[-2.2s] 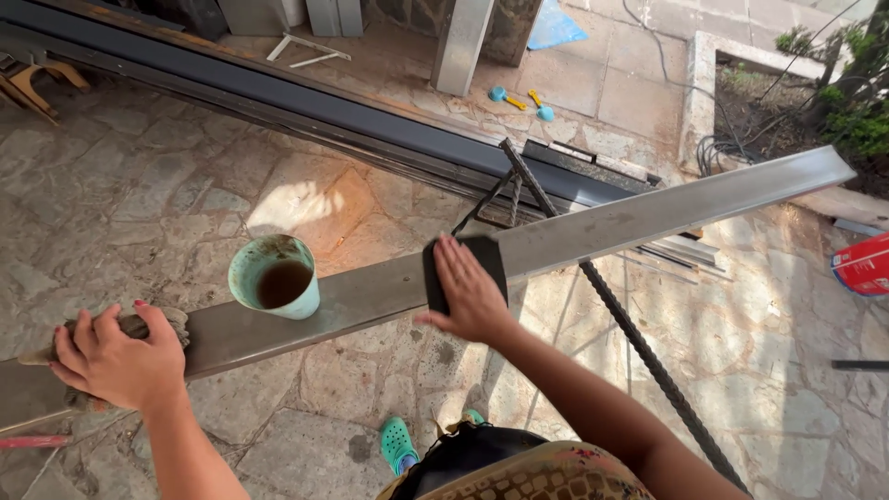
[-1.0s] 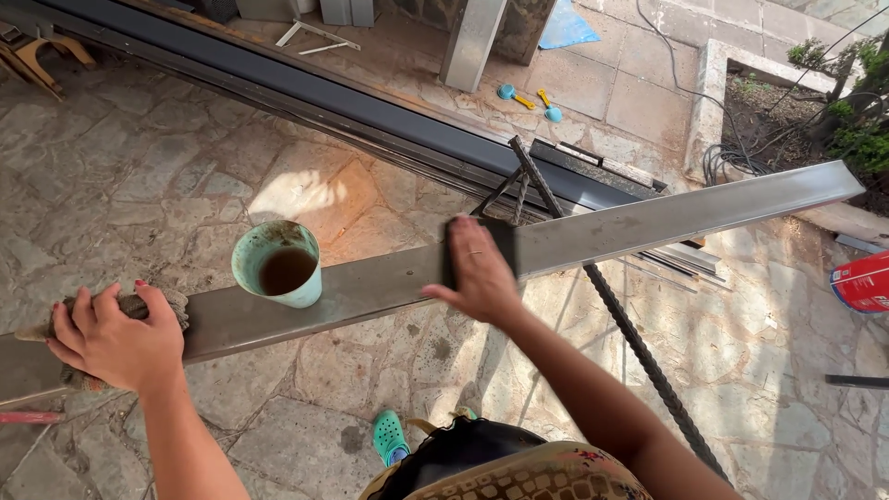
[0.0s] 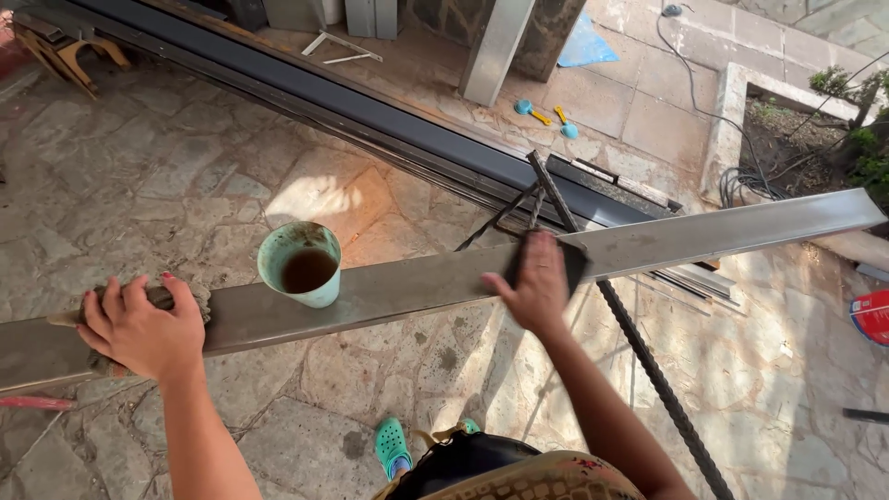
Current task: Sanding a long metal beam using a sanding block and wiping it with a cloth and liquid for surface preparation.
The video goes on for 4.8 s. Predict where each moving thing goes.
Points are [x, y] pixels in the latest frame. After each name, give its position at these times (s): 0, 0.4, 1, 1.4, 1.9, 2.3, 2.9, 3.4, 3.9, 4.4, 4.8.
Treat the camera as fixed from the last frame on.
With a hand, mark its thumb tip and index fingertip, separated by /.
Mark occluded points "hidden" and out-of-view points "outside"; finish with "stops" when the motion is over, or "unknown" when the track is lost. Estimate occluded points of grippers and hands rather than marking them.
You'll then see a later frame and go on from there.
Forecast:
black sandpaper sheet: [546, 267] [522, 266] [465, 292] [509, 277] [559, 262] [503, 275] [624, 248] [530, 268] [529, 270] [483, 287] [490, 290]
brown cloth rag: [146, 319] [148, 320] [149, 320] [149, 319] [146, 322] [144, 317] [154, 313] [147, 319] [245, 381] [336, 439] [491, 384]
left hand: [165, 278]/[149, 281] [163, 278]/[148, 283] [165, 279]/[150, 282] [166, 279]/[150, 283] [163, 279]/[148, 284] [165, 281]/[152, 283] [196, 292]/[151, 276] [170, 297]/[152, 294] unknown
right hand: [478, 277]/[528, 232] [468, 295]/[497, 236] [418, 341]/[438, 260] [443, 292]/[494, 246] [509, 287]/[540, 234] [439, 301]/[487, 246] [578, 248]/[614, 215] [473, 276]/[520, 234] [468, 296]/[510, 243] [435, 309]/[464, 246] [581, 401]/[543, 302]

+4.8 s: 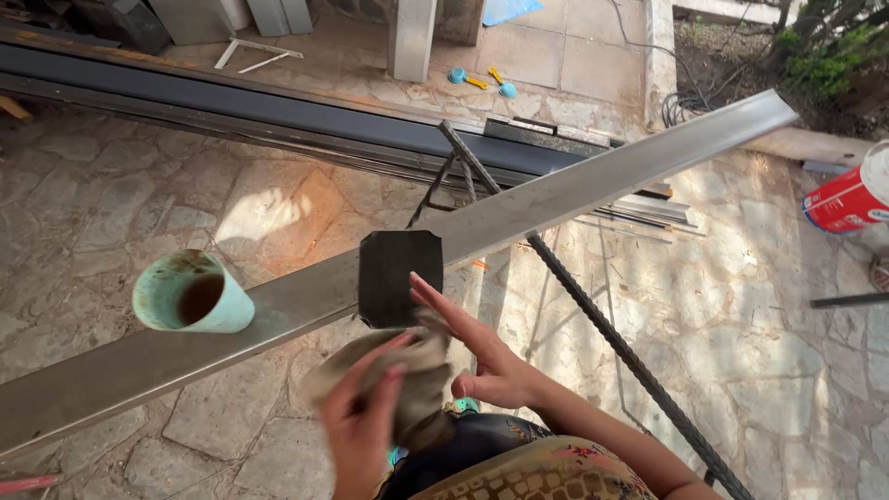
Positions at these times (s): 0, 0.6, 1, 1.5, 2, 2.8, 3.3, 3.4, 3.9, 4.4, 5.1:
black sandpaper sheet: [400, 278] [400, 278] [400, 278] [400, 278] [367, 292] [368, 293] [368, 293] [368, 293] [368, 293] [368, 293] [388, 234]
brown cloth rag: [389, 378] [576, 306] [577, 225] [561, 233] [451, 236] [509, 224] [474, 302] [477, 334] [385, 411] outside outside
left hand: [393, 371]/[397, 345] [486, 335]/[476, 312] [461, 351]/[433, 323] [441, 339]/[424, 301] [421, 337]/[406, 286] [461, 361]/[438, 321] [438, 363]/[440, 344] [438, 376]/[445, 347] [352, 413]/[383, 375] outside/[190, 478] outside
right hand: [455, 379]/[422, 284] [617, 257]/[602, 242] [600, 168]/[626, 142] [540, 186]/[553, 164] [409, 236]/[422, 200] [486, 217]/[497, 189] [469, 310]/[452, 274] [467, 339]/[447, 299] [353, 425]/[327, 379] [306, 419]/[298, 395] [398, 214]/[406, 218]

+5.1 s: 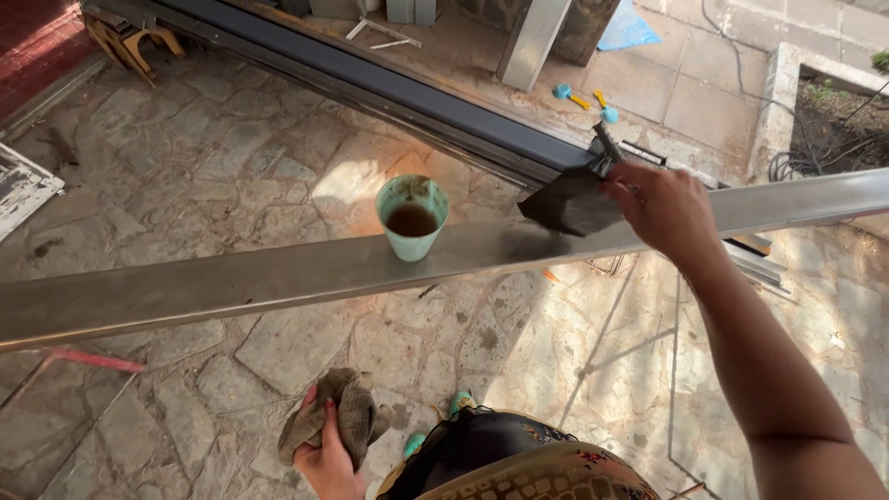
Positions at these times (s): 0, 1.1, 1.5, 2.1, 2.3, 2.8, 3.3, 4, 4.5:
black sandpaper sheet: [576, 201] [406, 206] [454, 133] [522, 250] [516, 246] [572, 238] [566, 230] [552, 247] [587, 236]
brown cloth rag: [333, 417] [266, 371] [231, 260] [269, 249] stops
left hand: [327, 402]/[317, 388] [263, 359]/[246, 348] [233, 247]/[215, 230] [270, 233]/[258, 221] [266, 236]/[256, 223] [267, 237]/[254, 226] stops
right hand: [605, 183]/[605, 189] [426, 197]/[433, 209] [497, 117]/[506, 115] [532, 305]/[528, 279] [498, 266]/[512, 226] [517, 260]/[554, 209] [507, 248]/[543, 198] [499, 281]/[526, 220] [536, 257]/[564, 206]

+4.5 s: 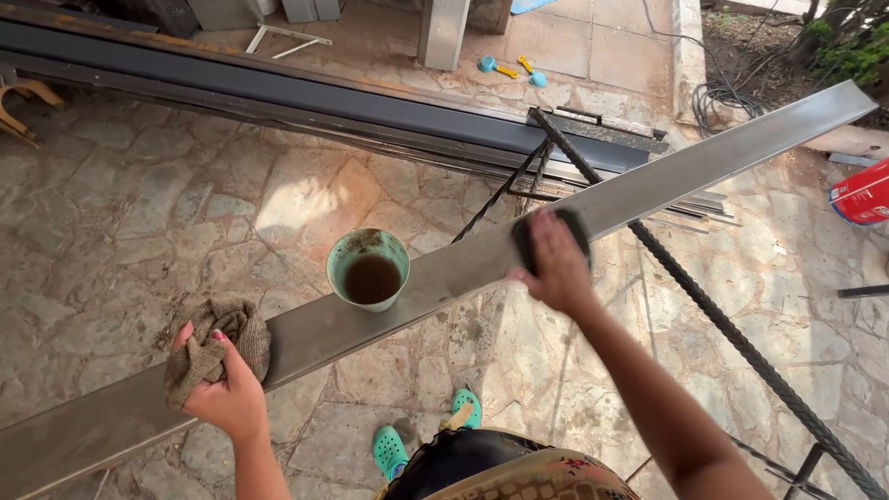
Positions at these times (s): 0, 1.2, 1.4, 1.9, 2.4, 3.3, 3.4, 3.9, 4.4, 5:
black sandpaper sheet: [550, 243] [502, 266] [511, 276] [501, 277] [487, 267] [524, 250] [578, 233] [560, 246] [488, 272] [496, 263]
right hand: [505, 275]/[521, 218] [456, 297]/[483, 233] [482, 321]/[495, 249] [450, 323]/[471, 244] [437, 327]/[455, 243] [488, 294]/[499, 228] [529, 265]/[553, 212] [523, 306]/[539, 235] [451, 338]/[448, 250] [447, 305]/[468, 232]

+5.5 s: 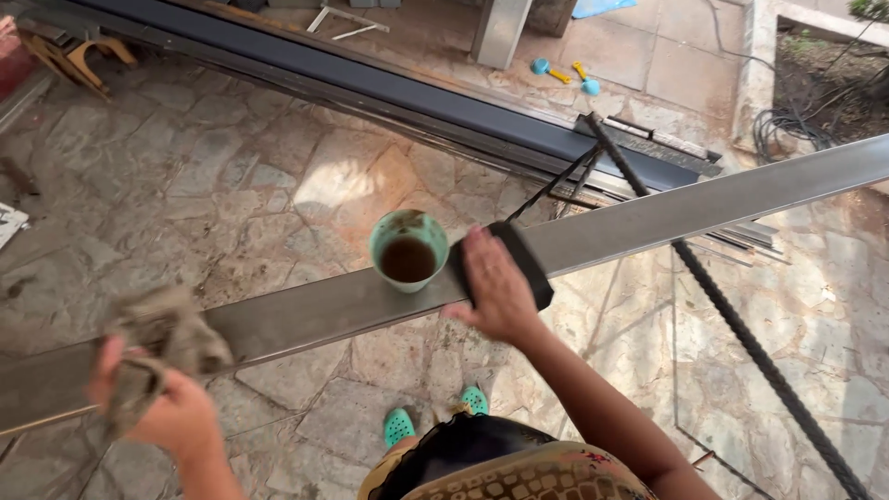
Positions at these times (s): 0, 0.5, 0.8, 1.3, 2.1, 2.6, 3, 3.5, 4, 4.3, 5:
black sandpaper sheet: [500, 268] [481, 287] [491, 276] [491, 287] [489, 286] [490, 279] [476, 288] [473, 276] [447, 271] [476, 279] [445, 280]
brown cloth rag: [160, 350] [105, 368] [107, 370] [101, 376] [53, 384] [42, 393] [42, 393] [42, 393] [77, 370] stops
mint green plastic cup: [408, 250] [408, 250] [408, 250] [408, 250] [408, 250] [409, 250] [286, 276] [227, 310] [226, 303] stops
left hand: [138, 359]/[126, 337] [134, 362]/[83, 344] [128, 370]/[80, 356] [117, 382]/[70, 365] [181, 381]/[74, 346] [436, 285]/[371, 228] [334, 297]/[275, 276] [284, 338]/[188, 307] [114, 332]/[62, 319] [94, 336]/[66, 320] [89, 334]/[63, 324]
right hand: [445, 312]/[472, 235] [437, 338]/[455, 253] [434, 316]/[461, 240] [445, 337]/[461, 252] [442, 337]/[456, 253] [438, 326]/[459, 248] [426, 342]/[440, 259] [419, 327]/[438, 245] [395, 324]/[419, 240] [422, 328]/[444, 245] [390, 326]/[418, 244]

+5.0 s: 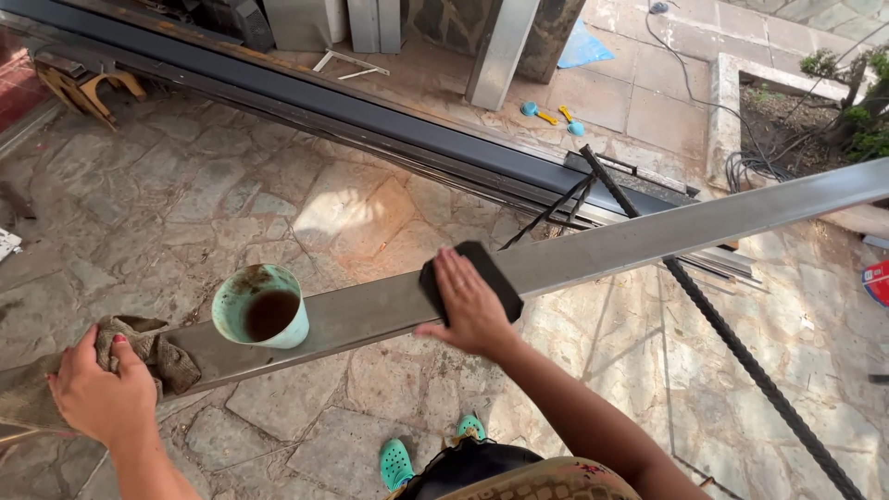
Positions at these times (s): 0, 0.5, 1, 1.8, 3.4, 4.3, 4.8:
black sandpaper sheet: [471, 286] [474, 296] [488, 291] [440, 309] [489, 306] hidden hidden
brown cloth rag: [114, 368] [117, 366] [120, 363] [112, 367] [420, 395] outside outside
left hand: [117, 341]/[93, 331] [116, 337]/[92, 330] [113, 341]/[92, 330] [119, 341]/[94, 331] [369, 383]/[402, 344] outside outside
right hand: [416, 332]/[441, 256] [422, 343]/[440, 266] [432, 338]/[451, 264] [385, 360]/[409, 276] [688, 353]/[584, 295] outside outside

